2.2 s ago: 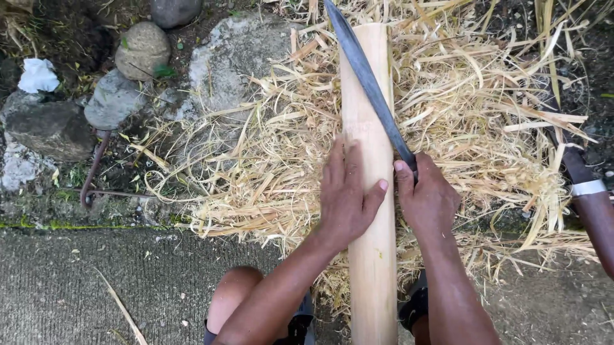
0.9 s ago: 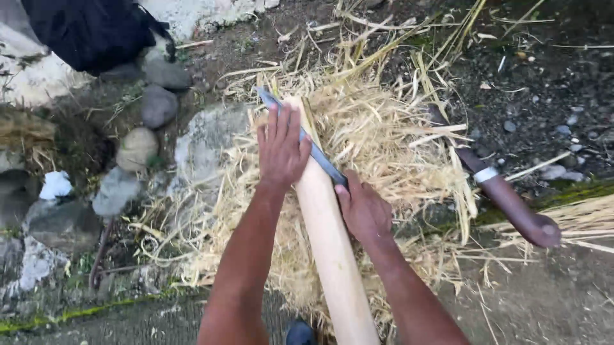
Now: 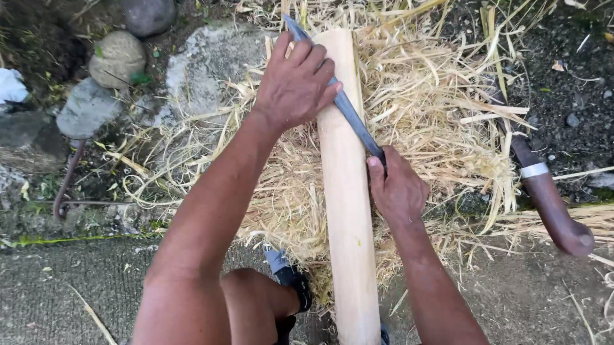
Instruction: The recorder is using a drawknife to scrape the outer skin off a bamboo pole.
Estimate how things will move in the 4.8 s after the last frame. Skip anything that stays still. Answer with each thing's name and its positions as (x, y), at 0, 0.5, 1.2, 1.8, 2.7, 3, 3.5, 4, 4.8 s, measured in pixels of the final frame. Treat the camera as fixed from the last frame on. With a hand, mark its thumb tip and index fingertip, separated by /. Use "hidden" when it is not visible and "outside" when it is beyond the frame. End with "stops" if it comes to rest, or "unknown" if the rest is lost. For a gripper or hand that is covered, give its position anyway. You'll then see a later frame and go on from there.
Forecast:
long dark-handled steel knife: (345, 107) (345, 113) (335, 80) (324, 36) (324, 75) (327, 48) (323, 50) (319, 79) (314, 59)
left hand: (341, 88)/(326, 69) (302, 87)/(294, 102) (318, 90)/(284, 84) (295, 58)/(277, 33) (301, 86)/(266, 84) (304, 74)/(274, 60) (297, 71)/(268, 60) (299, 96)/(264, 93) (295, 72)/(256, 69)
right hand: (371, 158)/(384, 151) (392, 136)/(435, 131) (391, 90)/(433, 91) (371, 47)/(416, 39) (370, 90)/(413, 87) (386, 68)/(413, 66) (381, 58)/(413, 54) (375, 87)/(421, 83) (361, 68)/(411, 72)

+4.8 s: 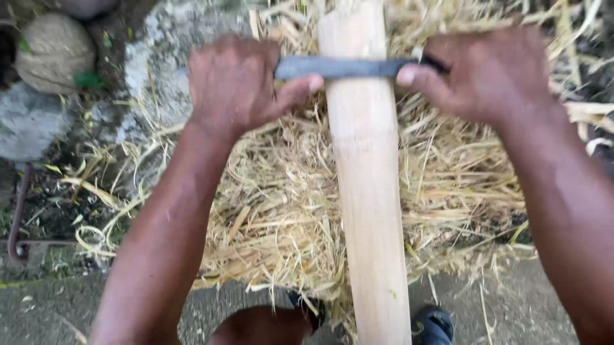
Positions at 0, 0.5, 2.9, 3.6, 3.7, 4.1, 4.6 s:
long dark-handled steel knife: (338, 67) (346, 13) (335, 16) (348, 55) (341, 21) (347, 159) hidden
left hand: (319, 87)/(261, 81) (329, 38)/(279, 16) (321, 49)/(282, 17) (327, 71)/(280, 63) unknown
right hand: (400, 78)/(456, 79) (428, 31)/(455, 13) unknown

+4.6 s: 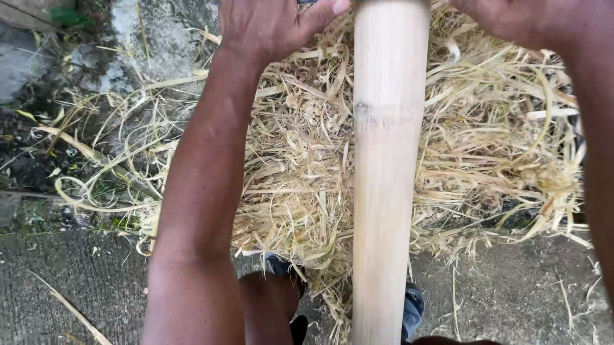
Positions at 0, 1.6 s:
left hand: (341, 30)/(298, 17) (331, 46)/(286, 43)
right hand: (440, 6)/(461, 2) (410, 39)/(457, 43)

